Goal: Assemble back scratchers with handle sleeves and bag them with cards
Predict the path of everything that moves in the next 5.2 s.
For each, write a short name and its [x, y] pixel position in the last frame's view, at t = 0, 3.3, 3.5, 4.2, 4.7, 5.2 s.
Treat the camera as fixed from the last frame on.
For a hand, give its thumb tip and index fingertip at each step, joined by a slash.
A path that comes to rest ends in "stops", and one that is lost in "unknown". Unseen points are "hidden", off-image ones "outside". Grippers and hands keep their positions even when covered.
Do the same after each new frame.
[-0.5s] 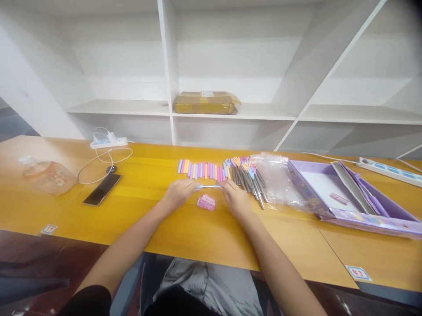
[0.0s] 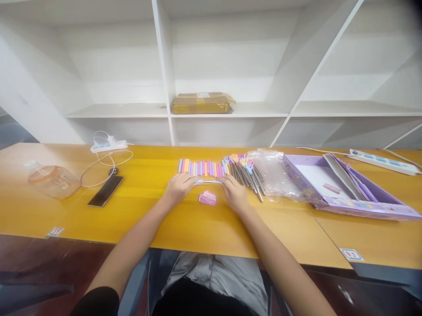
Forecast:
blue telescopic back scratcher: [206, 182] [180, 196] [212, 177] [218, 161] [211, 161] [211, 159]
left hand: [197, 183]/[199, 180] [173, 202]/[176, 198] [204, 179]/[206, 180] [209, 160]/[211, 162] [207, 160]/[208, 161] [206, 158]/[205, 159]
right hand: [223, 183]/[216, 180] [243, 205]/[238, 183] [226, 179]/[223, 178] [233, 161]/[227, 163] [230, 162]/[222, 164] [230, 159]/[222, 159]

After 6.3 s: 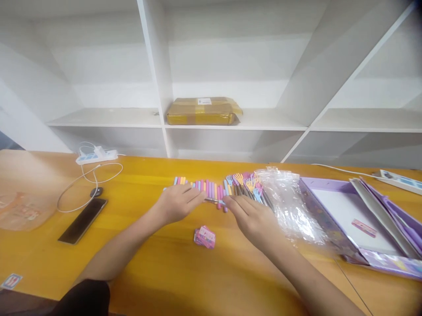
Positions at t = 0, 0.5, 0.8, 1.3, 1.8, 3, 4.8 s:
blue telescopic back scratcher: [208, 199] [235, 182] [243, 166] [229, 170] [233, 173] [209, 195] [205, 192]
left hand: [199, 196]/[201, 197] [144, 173]/[144, 173] [150, 169]/[151, 164] [146, 161]/[138, 169] [140, 161]/[138, 171] [172, 196]/[176, 198] [194, 200]/[194, 200]
right hand: [236, 205]/[223, 202] [348, 191]/[333, 189] [342, 168]/[335, 166] [300, 172]/[312, 178] [312, 177]/[316, 179] [243, 194]/[236, 197] [315, 182]/[315, 185]

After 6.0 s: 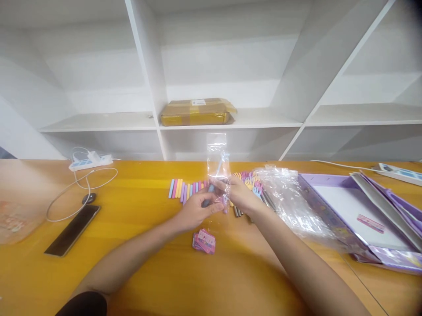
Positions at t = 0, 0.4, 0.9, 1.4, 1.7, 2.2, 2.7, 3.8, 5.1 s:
blue telescopic back scratcher: [215, 178] [242, 165] [215, 196] [214, 197] [215, 197] [215, 196] [216, 193] [189, 178] [183, 180]
clear plastic bag: [218, 169] [182, 164] [163, 162] [162, 164] [163, 165] [166, 167] [177, 173] [164, 166] [179, 180]
left hand: [225, 203]/[220, 209] [193, 172]/[191, 177] [174, 161]/[172, 171] [176, 166]/[175, 174] [174, 166]/[172, 173] [178, 168]/[178, 175] [197, 178]/[194, 179] [192, 174]/[191, 177] [210, 197]/[216, 197]
right hand: [208, 179]/[210, 187] [239, 161]/[232, 168] [215, 197]/[216, 202] [214, 198]/[216, 201] [214, 198]/[217, 202] [214, 197]/[217, 202] [215, 194]/[219, 204] [217, 190]/[217, 194] [225, 203]/[225, 205]

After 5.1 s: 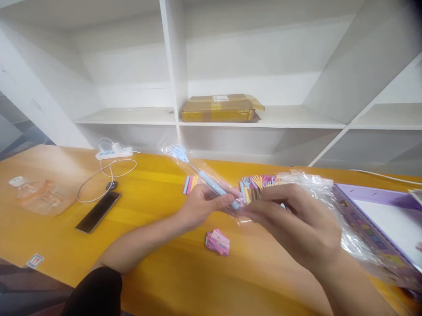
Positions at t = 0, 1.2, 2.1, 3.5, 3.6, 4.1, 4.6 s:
blue telescopic back scratcher: [204, 176] [212, 168] [212, 169] [217, 169] [218, 170] [218, 168] [217, 164]
clear plastic bag: [201, 176] [207, 161] [206, 161] [214, 165] [214, 166] [213, 159] [211, 150]
left hand: [235, 196]/[238, 198] [232, 200]/[234, 189] [233, 201]/[234, 194] [232, 200]/[222, 212] [233, 200]/[221, 213] [230, 202]/[228, 212] [227, 204]/[228, 208]
right hand: [251, 205]/[250, 207] [232, 202]/[233, 204] [231, 188]/[237, 202] [232, 192]/[239, 211] [231, 193]/[235, 211] [235, 193]/[233, 211] [234, 197]/[233, 214]

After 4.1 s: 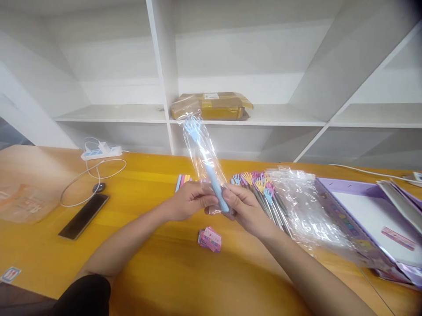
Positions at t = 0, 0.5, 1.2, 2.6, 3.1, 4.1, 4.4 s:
blue telescopic back scratcher: [208, 167] [207, 162] [203, 174] [195, 271] [185, 263] [181, 283] [181, 283]
clear plastic bag: [202, 158] [200, 149] [198, 158] [195, 261] [185, 257] [182, 270] [182, 270]
pink label card: hidden hidden hidden hidden [212, 234] [187, 205] [187, 209]
left hand: [219, 200]/[219, 211] [217, 203]/[218, 206] [218, 219]/[212, 203] [190, 217]/[191, 209] [184, 205]/[183, 205] stops
right hand: [224, 191]/[223, 209] [223, 195]/[223, 212] [217, 205]/[214, 220] [182, 261]/[190, 266] [211, 238]/[216, 234] [194, 204]/[193, 205] [194, 206]/[192, 207]

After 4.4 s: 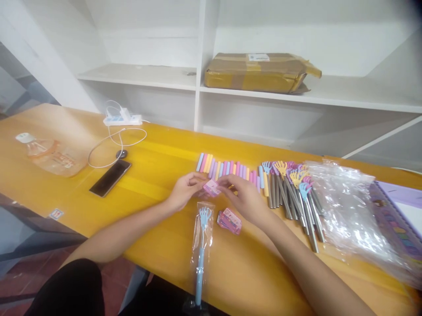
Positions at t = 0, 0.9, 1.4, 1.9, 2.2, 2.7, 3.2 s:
blue telescopic back scratcher: [201, 253] [201, 253] [204, 261] [206, 266] [204, 267] stops
clear plastic bag: [202, 244] [202, 244] [206, 246] [208, 253] stops
pink label card: [212, 188] [209, 198] [215, 201] [218, 208] [217, 210] [218, 217] [220, 210]
left hand: [207, 182]/[206, 181] [206, 181]/[203, 181] [208, 185]/[209, 190] [220, 215]/[216, 202] [221, 217]/[219, 204] [220, 213]/[215, 212] [221, 214]/[202, 206]
right hand: [220, 186]/[216, 186] [221, 195]/[216, 186] [214, 204]/[214, 205] [232, 211]/[226, 209] [229, 218]/[222, 214] [234, 224]/[224, 220] [218, 213]/[227, 225]

